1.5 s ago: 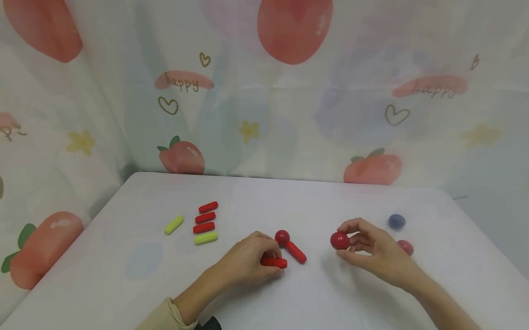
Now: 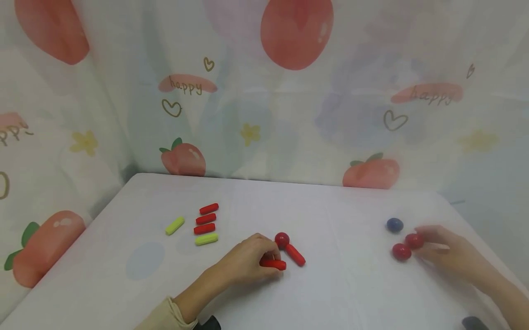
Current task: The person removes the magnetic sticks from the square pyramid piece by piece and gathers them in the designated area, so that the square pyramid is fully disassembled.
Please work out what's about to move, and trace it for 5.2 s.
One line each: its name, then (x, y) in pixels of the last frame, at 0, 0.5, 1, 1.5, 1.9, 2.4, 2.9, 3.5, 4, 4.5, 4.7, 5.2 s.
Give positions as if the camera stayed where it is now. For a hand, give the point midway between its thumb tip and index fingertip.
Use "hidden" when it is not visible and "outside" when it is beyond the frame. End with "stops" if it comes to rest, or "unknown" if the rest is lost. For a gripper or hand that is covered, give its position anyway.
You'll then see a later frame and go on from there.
red magnetic stick: (274, 264) (281, 258) (283, 256) (287, 255) (281, 257) (280, 260) (251, 233) (178, 239) (173, 241) stops
red magnetic ball: hidden hidden (280, 278) (288, 275) (296, 270) (296, 274) (297, 272) (296, 271) (297, 271) (298, 271) (300, 271) (304, 272)
red magnetic ball: (282, 240) (287, 242) (289, 242) (290, 239) (284, 236) (285, 237) (284, 236) (284, 236) (284, 236) (284, 236) (282, 237) (270, 250)
red magnetic stick: (295, 255) (304, 255) (307, 249) (309, 244) (300, 234) (303, 237) (302, 234) (302, 234) (302, 234) (302, 234) (298, 234) (281, 237)
left hand: (289, 268) (295, 263) (293, 252) (295, 254) (287, 259) (287, 261) (258, 236) (188, 242) (184, 243) (181, 243) (196, 237) (285, 255)
right hand: (422, 239) (395, 226) (324, 263) (297, 278) (303, 274) (303, 276) (302, 274) (303, 273) (303, 273) (304, 274) (306, 273) (310, 276)

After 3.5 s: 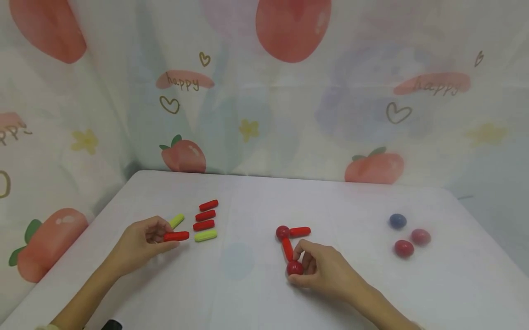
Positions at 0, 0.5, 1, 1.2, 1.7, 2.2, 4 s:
red magnetic ball: (294, 269) (295, 268) (296, 268) (298, 269) (301, 269) (304, 262) hidden
red magnetic ball: (283, 233) (283, 233) (283, 233) (280, 234) (267, 247) hidden hidden
red magnetic stick: (300, 231) (300, 231) (300, 231) (296, 231) (279, 234) (278, 230) hidden
left hand: (187, 239) (183, 240) (180, 240) (194, 234) (283, 253) (299, 259) (294, 260)
right hand: (300, 271) (301, 270) (302, 271) (304, 270) (307, 273) (312, 265) outside

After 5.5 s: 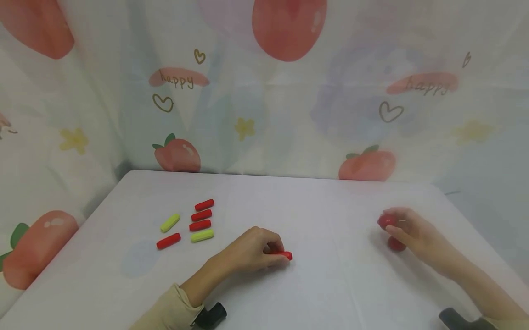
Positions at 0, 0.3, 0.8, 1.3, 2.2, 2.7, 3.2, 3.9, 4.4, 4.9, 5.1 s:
red magnetic stick: (283, 256) (283, 256) (283, 256) (278, 259) (288, 255) (284, 256) (279, 249) (203, 247) (184, 251) stops
red magnetic ball: hidden hidden hidden hidden (304, 268) (302, 266) (302, 268) (310, 259) stops
left hand: (293, 259) (293, 259) (293, 259) (291, 261) (295, 254) (292, 258) (289, 250) (213, 249) (194, 253) (198, 249) (219, 247)
right hand: (390, 220) (387, 220) (385, 224) (388, 226) (313, 271) (307, 271) (307, 272) (316, 263) stops

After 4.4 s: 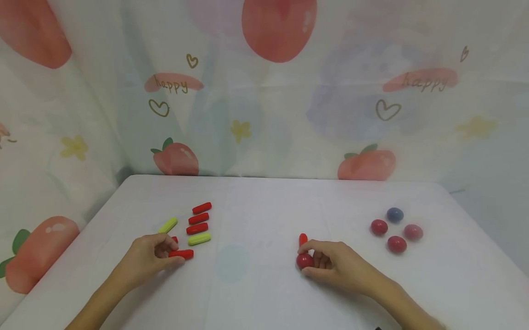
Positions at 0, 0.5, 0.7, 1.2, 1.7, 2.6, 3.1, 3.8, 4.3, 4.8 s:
red magnetic ball: (305, 261) (304, 262) (305, 262) (304, 273) (301, 275) (302, 274) (304, 272) (382, 261) (419, 254) (421, 253)
red magnetic stick: (303, 241) (303, 241) (305, 243) (287, 258) (281, 268) (282, 273) (279, 270) (279, 272) (278, 272) (262, 262)
left hand: (190, 256) (194, 252) (213, 250) (282, 256) (289, 267) (289, 275) (287, 274) (286, 274) (286, 274) (269, 265)
right hand: (310, 265) (309, 267) (309, 267) (311, 275) (308, 277) (309, 276) (312, 273) (386, 260) (422, 254) (424, 253)

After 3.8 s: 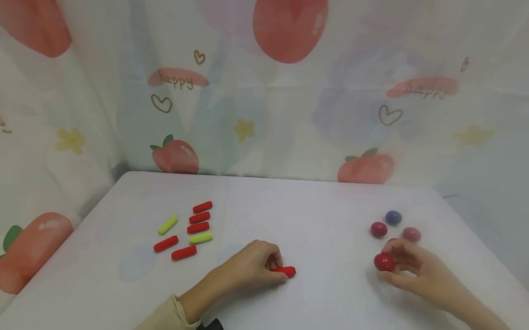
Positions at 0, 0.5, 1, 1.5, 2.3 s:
red magnetic ball: (384, 262) (418, 255) stops
red magnetic stick: (284, 272) (283, 273) (268, 263) (213, 255) (183, 265)
left hand: (291, 274) (291, 275) (275, 266) (222, 258) (193, 270)
right hand: (387, 261) (420, 255) (422, 255) (429, 251) (426, 239)

